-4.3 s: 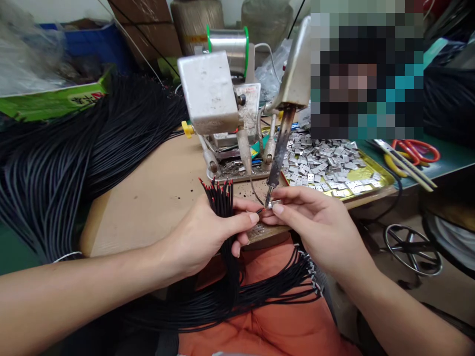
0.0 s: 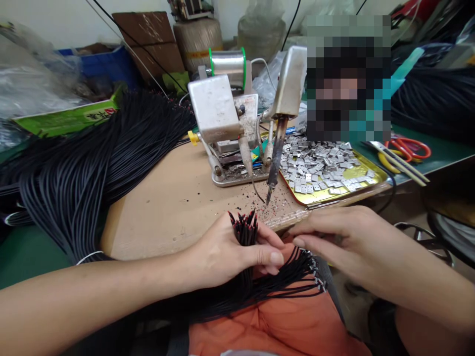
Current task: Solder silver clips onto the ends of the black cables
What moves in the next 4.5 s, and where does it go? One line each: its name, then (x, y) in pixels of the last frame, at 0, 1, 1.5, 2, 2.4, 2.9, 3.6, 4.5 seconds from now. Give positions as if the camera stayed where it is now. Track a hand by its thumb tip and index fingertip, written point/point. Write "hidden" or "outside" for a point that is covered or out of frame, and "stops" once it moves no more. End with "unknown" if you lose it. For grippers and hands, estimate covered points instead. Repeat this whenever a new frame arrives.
bundle of black cables with red tips: (246, 232) (237, 229) (238, 230) (232, 211) (227, 202) stops
small silver clip: hidden hidden hidden hidden (312, 176) (273, 201) (270, 199) (270, 205)
left hand: (291, 257)/(286, 253) (279, 240)/(277, 246) (284, 241)/(273, 243) (273, 223)/(271, 217) (266, 214)/(263, 211) (264, 211)/(264, 211) (263, 210)/(262, 211) (265, 215)/(264, 214)
right hand: (292, 240)/(282, 244) (278, 239)/(285, 239) (272, 239)/(284, 238) (297, 180)/(291, 180) (312, 173)/(312, 172) (270, 204)/(279, 196) (270, 203)/(278, 198) (268, 207)/(280, 204)

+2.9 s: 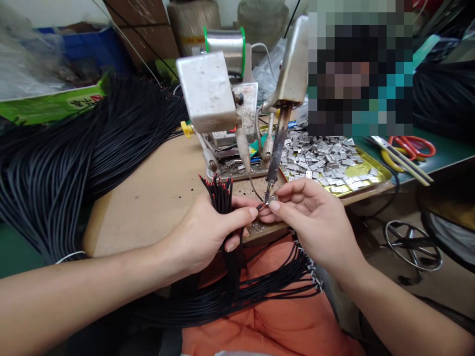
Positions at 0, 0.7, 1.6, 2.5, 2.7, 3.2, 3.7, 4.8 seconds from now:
bundle of black cables with red tips: (221, 198) (220, 196) (222, 197) (221, 198) (221, 199) (225, 205) (227, 222) (239, 236)
small silver clip: (272, 200) (269, 198) (268, 205) (268, 206) (267, 206) (271, 212) hidden hidden
left hand: (262, 210)/(262, 210) (261, 210)/(259, 210) (263, 215)/(261, 214) (265, 215)/(265, 213) (263, 215)/(264, 214) (270, 221)/(267, 219) (269, 214)/(282, 243) (288, 277)/(297, 269)
right hand: (269, 203)/(279, 194) (269, 202)/(278, 197) (267, 207)/(280, 203) (268, 208)/(280, 205) (266, 209)/(277, 206) (268, 216)/(282, 210) (280, 271)/(281, 284) (263, 249)/(279, 263)

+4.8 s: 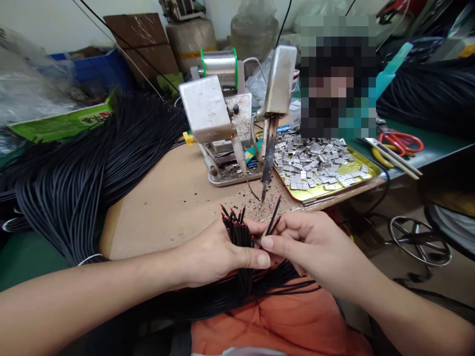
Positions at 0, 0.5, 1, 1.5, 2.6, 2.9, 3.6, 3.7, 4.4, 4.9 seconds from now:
bundle of black cables with red tips: (239, 232) (230, 237) (228, 226) (232, 231) (220, 207) (219, 201) (220, 198) (220, 197) (220, 196) (223, 200)
small silver clip: hidden hidden hidden hidden (304, 174) (276, 197) (265, 198) (265, 198) (265, 198) (265, 204)
left hand: (282, 265)/(290, 258) (271, 231)/(275, 243) (274, 237)/(262, 242) (275, 236)/(264, 242) (261, 217)/(258, 212) (257, 209)/(258, 206) (256, 208)/(258, 207) (256, 208)/(258, 207) (256, 210)/(258, 207) (261, 210)/(259, 210)
right hand: (262, 243)/(276, 255) (274, 271)/(294, 271) (261, 250)/(274, 260) (270, 238)/(273, 239) (317, 175)/(310, 175) (279, 194)/(282, 188) (266, 199)/(268, 194) (267, 199)/(268, 194) (264, 201)/(268, 194) (264, 204)/(268, 200)

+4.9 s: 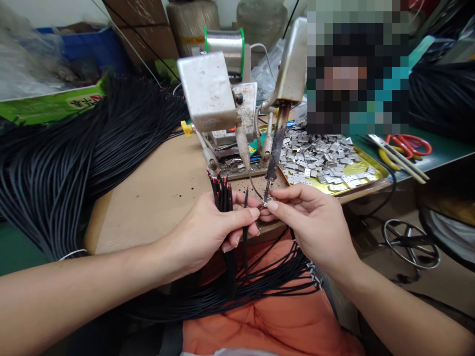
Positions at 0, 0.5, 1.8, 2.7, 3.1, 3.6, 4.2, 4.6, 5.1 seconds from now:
bundle of black cables with red tips: (223, 196) (222, 197) (228, 224) (225, 217) (228, 220) (226, 220) (226, 217) (230, 223) (226, 210)
small silver clip: hidden hidden (315, 175) (286, 202) (265, 223) (273, 220) (271, 222) (272, 216) (273, 209)
left hand: (264, 209)/(260, 209) (264, 207)/(261, 204) (275, 228)/(274, 235) (275, 236)/(264, 232) (279, 244)/(262, 239) (275, 232)/(271, 233) (271, 231)/(265, 234) (272, 236)/(267, 240) (268, 221)/(262, 224)
right hand: (267, 203)/(272, 198) (268, 203)/(272, 198) (322, 179)/(319, 175) (274, 234)/(280, 231) (272, 229)/(274, 235) (280, 232)/(272, 232) (280, 222)/(274, 231) (287, 228)/(282, 239) (281, 215)/(275, 212)

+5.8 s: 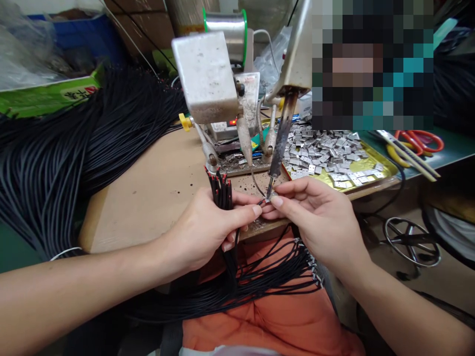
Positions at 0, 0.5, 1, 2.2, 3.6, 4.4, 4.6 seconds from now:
right hand: (273, 198)/(278, 193) (273, 195)/(278, 190) (272, 195)/(278, 190) (272, 206)/(280, 202) stops

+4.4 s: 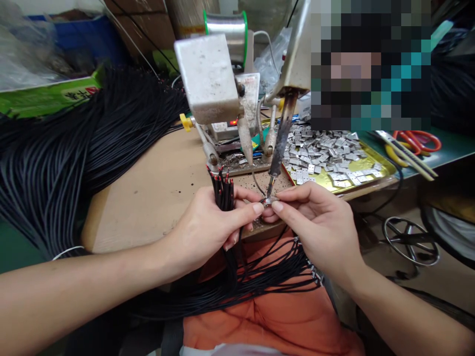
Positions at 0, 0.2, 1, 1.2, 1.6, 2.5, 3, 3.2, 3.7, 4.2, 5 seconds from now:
bundle of black cables with red tips: (224, 194) (224, 194) (226, 199) (229, 204) (238, 216) (237, 227) (231, 221) (231, 221) (234, 231) (226, 212) (223, 197)
small silver clip: (269, 202) (270, 202) (272, 207) (275, 213) hidden hidden hidden hidden hidden hidden hidden
small silver clip: hidden hidden hidden hidden hidden hidden hidden hidden hidden (312, 169) (284, 193)
left hand: (269, 205)/(263, 202) (268, 205)/(264, 203) (271, 210)/(264, 208) (274, 219)/(268, 218) (288, 240)/(281, 238) (280, 230)/(279, 237) (285, 244)/(268, 236) (279, 234)/(271, 236) (285, 245)/(279, 250) (273, 225)/(268, 212) (263, 203)/(263, 204)
right hand: (272, 205)/(281, 202) (273, 204)/(281, 201) (277, 211)/(282, 208) (277, 219)/(285, 215) (310, 240)/(311, 250) (285, 217)/(287, 222) (272, 226)/(271, 230) (275, 226)/(279, 225) (273, 236)/(283, 242) (320, 172)/(319, 170) (285, 194)/(289, 190)

